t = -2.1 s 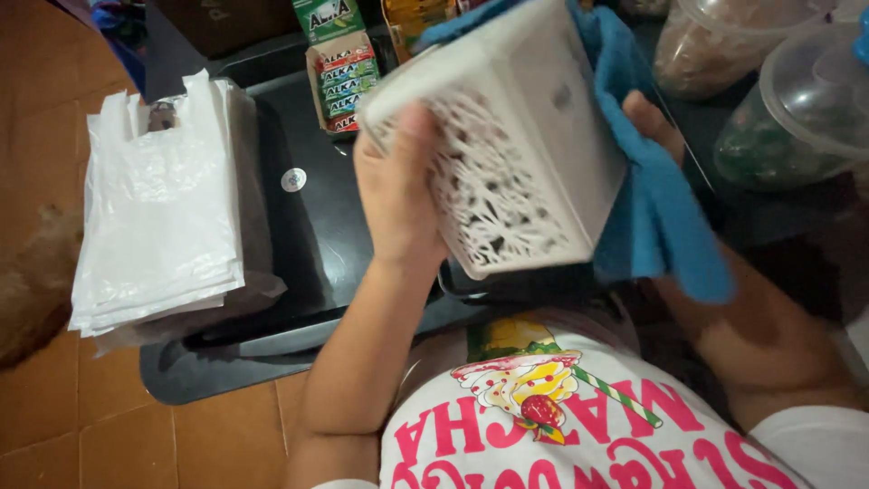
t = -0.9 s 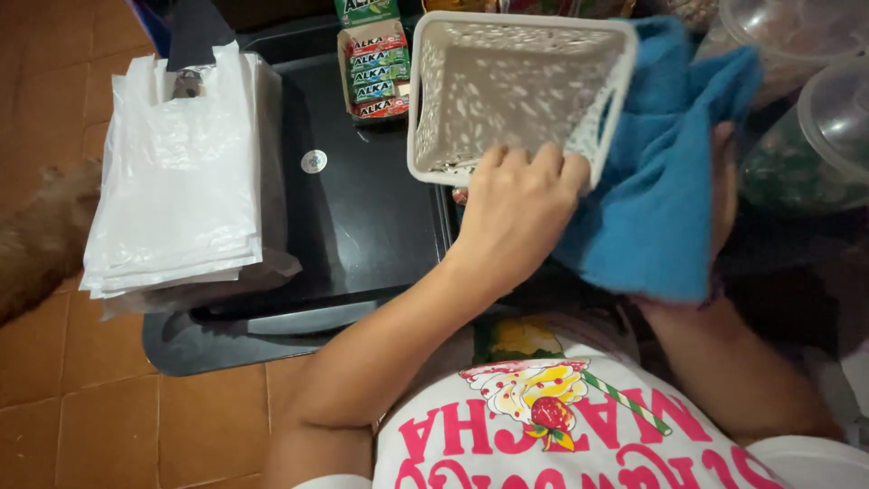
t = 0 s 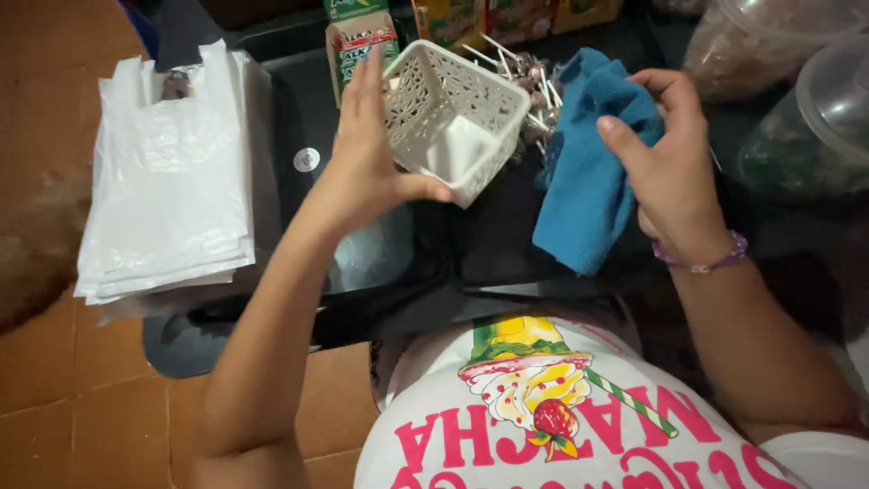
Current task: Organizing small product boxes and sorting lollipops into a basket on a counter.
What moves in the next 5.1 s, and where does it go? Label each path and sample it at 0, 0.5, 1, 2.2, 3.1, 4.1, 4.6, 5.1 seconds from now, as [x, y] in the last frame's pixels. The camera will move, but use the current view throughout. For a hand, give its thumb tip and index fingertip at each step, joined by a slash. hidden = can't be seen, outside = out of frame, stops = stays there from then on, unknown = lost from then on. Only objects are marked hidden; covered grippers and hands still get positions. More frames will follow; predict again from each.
white perforated plastic basket: [452, 122] [499, 110] [542, 83] [521, 105] [521, 87] [473, 141] [502, 178] [524, 166]
blue cleaning cloth: [592, 163] [574, 187] [653, 97] [573, 134] [535, 145] [647, 80] stops
left hand: [459, 199]/[380, 53] [491, 186]/[462, 99] [526, 189]/[460, 84] [525, 201]/[477, 114] [531, 192]/[466, 96] [414, 222]/[381, 100] [450, 258]/[420, 125] [407, 146]/[429, 85]
right hand: [602, 122]/[630, 86] [573, 148]/[597, 96] [664, 80]/[693, 36] [500, 196]/[485, 167] [596, 193]/[532, 179] [552, 143]/[555, 97] [504, 148]/[464, 127] [628, 15]/outside

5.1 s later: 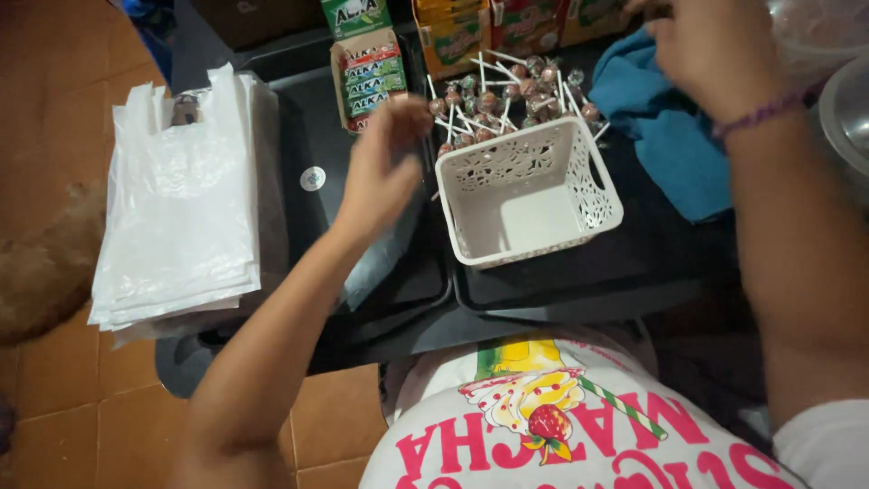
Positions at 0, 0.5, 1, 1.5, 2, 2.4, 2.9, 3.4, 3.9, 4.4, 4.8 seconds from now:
blue cleaning cloth: [659, 125] [661, 95] [596, 38] [524, 16] [629, 73] [634, 67] [582, 53] [551, 42] [627, 51] [679, 53] [665, 90]
pinkish-brown wrapped lollipop: hidden hidden hidden [552, 59] [521, 151] [500, 217] stops
pink wrapped lollipop: hidden hidden hidden hidden hidden hidden hidden [564, 55] [585, 105] [533, 213] [521, 209]
left hand: [414, 169]/[435, 109] [481, 80]/[481, 68] [554, 73]/[549, 95] [582, 84]/[565, 94] [504, 146]/[504, 157] [543, 105]/[542, 106] [525, 124]/[549, 125] [561, 50]/[563, 52] [550, 127]/[553, 134] [528, 190]/[511, 169] [521, 134]/[510, 135]
right hand: [642, 29]/[630, 11] [636, 27]/[644, 7] [576, 72]/[574, 35] [555, 113]/outside [587, 39]/[633, 36] [623, 13]/outside [593, 34]/outside [579, 65]/[579, 4] outside/[689, 26] outside [663, 18]/outside

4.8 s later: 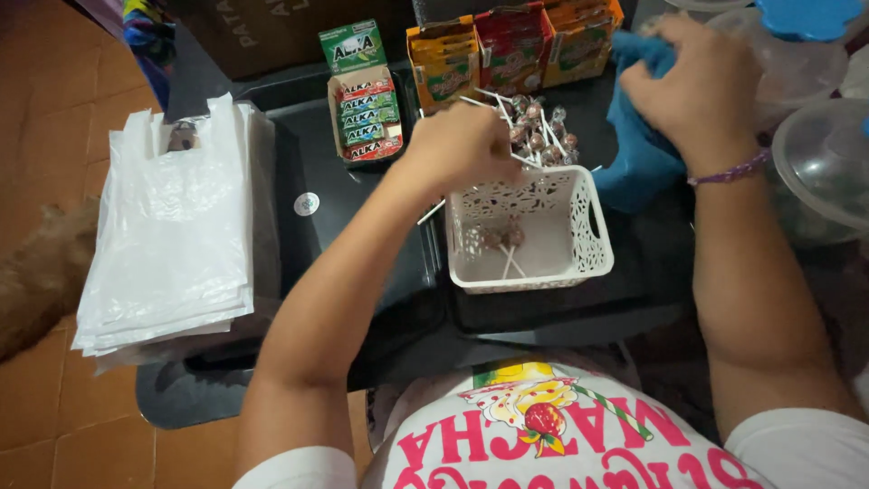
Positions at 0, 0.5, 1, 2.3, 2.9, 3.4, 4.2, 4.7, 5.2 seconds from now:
blue cleaning cloth: [635, 133] [602, 158] [605, 124] [596, 118] [598, 118] [536, 98] [572, 126] [600, 107] [595, 111]
brown wrapped lollipop: hidden hidden hidden hidden hidden hidden [552, 114] [489, 244] [490, 247]
left hand: [509, 167]/[499, 168] [502, 143]/[509, 119] [510, 120]/[500, 123] [498, 161]/[501, 172] [441, 134]/[444, 145] [499, 79]/[495, 98] [539, 116]/[514, 116] [528, 211]/[501, 184] [425, 183]/[425, 169]
right hand: [632, 69]/[643, 45] [570, 124]/[560, 99] [593, 69]/[597, 34] [584, 74]/[588, 65] [587, 62]/[602, 35] [553, 128]/[530, 65] [559, 96]/[569, 102] [621, 35]/[624, 25] [617, 34]/[624, 10]

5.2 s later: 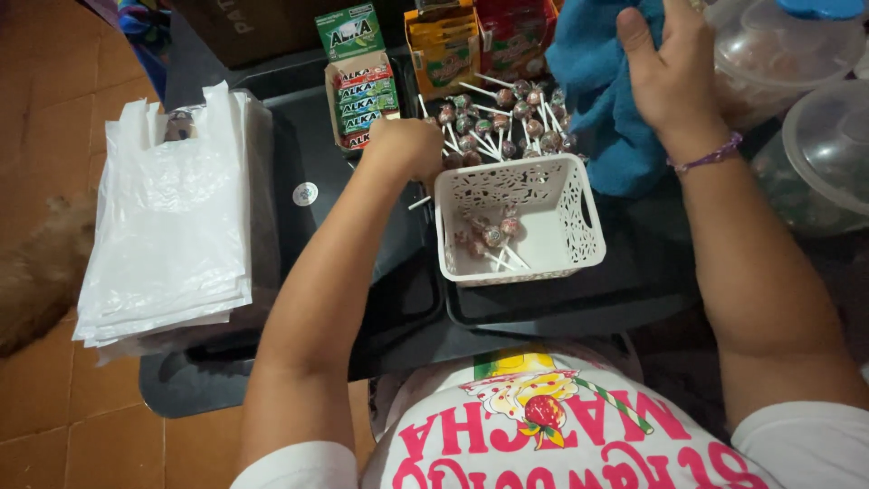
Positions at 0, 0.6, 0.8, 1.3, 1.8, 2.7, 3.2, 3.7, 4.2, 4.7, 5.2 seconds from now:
blue cleaning cloth: [600, 98] [534, 81] [563, 93] [622, 95] [611, 106] [632, 105] [616, 106] [605, 96] [560, 101] [577, 110] [608, 105]
orange wrapped lollipop: [424, 200] [506, 145] [549, 116] [535, 252] [529, 256] stops
dark pink wrapped lollipop: hidden hidden hidden hidden hidden [575, 164] [536, 223] stops
red wrapped lollipop: hidden hidden hidden hidden hidden hidden hidden [462, 58] [504, 94] [555, 136] [536, 240]
left hand: [426, 174]/[426, 160] [532, 102]/[503, 115] [551, 127]/[549, 133] [521, 147]/[515, 160] [453, 138]/[430, 127] [506, 172]/[513, 188] [418, 117]/[430, 125] [468, 69]/[449, 91] [536, 100]/[524, 134] [504, 159]/[509, 173] [448, 135]/[473, 142]
right hand: [623, 17]/outside [557, 98]/[543, 21] [583, 94]/[569, 76] outside/[679, 35] [647, 4]/[649, 40] [715, 15]/[708, 28] [679, 5]/[673, 47] [641, 14]/[630, 36] [547, 114]/[545, 76] [606, 85]/[605, 103] [634, 21]/[649, 62]

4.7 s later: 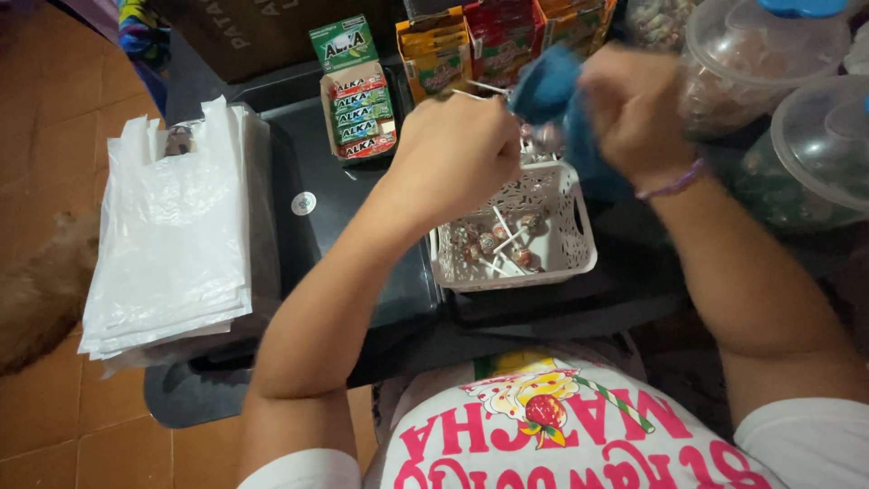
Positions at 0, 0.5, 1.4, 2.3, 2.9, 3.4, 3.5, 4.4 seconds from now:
blue cleaning cloth: [563, 111] [596, 105] [502, 78] [593, 105] [509, 79] [613, 97] [621, 94] [587, 96]
red wrapped lollipop: [546, 137] [532, 240] [532, 240] [532, 240] hidden hidden hidden hidden
green wrapped lollipop: hidden hidden hidden hidden hidden [531, 167] [521, 196] [512, 212]
left hand: [494, 161]/[499, 175] [442, 139]/[467, 145] [528, 92]/[514, 87] [442, 133]/[466, 119] [515, 91]/[510, 77] [502, 170]/[499, 182] [491, 187]/[494, 198] [414, 120]/[426, 132]
right hand: [590, 87]/[592, 104] [617, 22]/[635, 61] [519, 125]/[507, 53] [632, 14]/[646, 60] [533, 123]/[520, 47] [665, 23]/[666, 58] [682, 9]/[681, 46] [602, 32]/[602, 27]

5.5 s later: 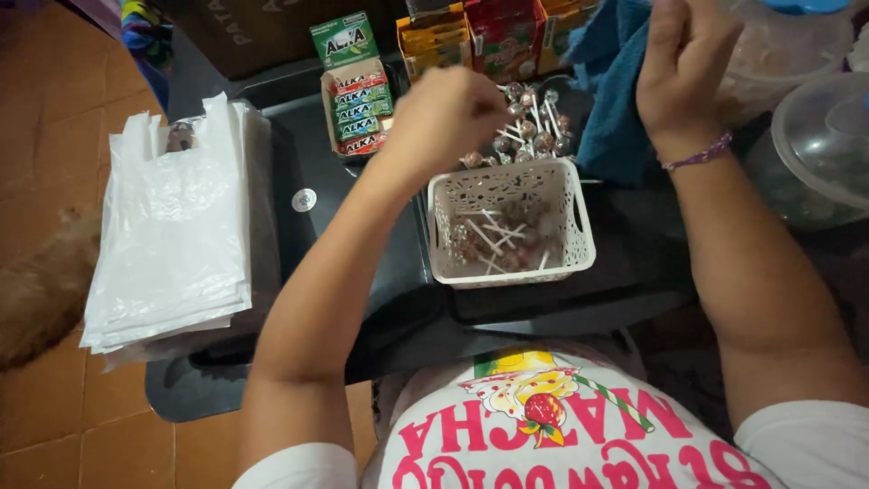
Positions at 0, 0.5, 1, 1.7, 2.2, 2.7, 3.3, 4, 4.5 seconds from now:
blue cleaning cloth: [611, 92] [588, 94] [583, 118] [595, 99] [525, 81] [604, 90] [597, 93] [592, 103] [602, 87]
pink wrapped lollipop: hidden [482, 100] [567, 133] [530, 239] [530, 239] [530, 239] [530, 239] hidden hidden
left hand: [496, 127]/[501, 137] [487, 106]/[477, 118] [548, 153]/[528, 177] [437, 152]/[434, 151] [530, 105]/[514, 104] [501, 179]/[494, 193] [480, 136]/[485, 139] [516, 178]/[505, 193] [566, 213]/[553, 214]
right hand: [670, 3]/[668, 48] [610, 25]/[597, 10] [612, 54]/[618, 85] [627, 20]/[626, 49] [546, 101]/[527, 74] [647, 22]/[660, 37] [633, 19]/[636, 21] [629, 44]/[625, 66] [651, 12]/[644, 39]

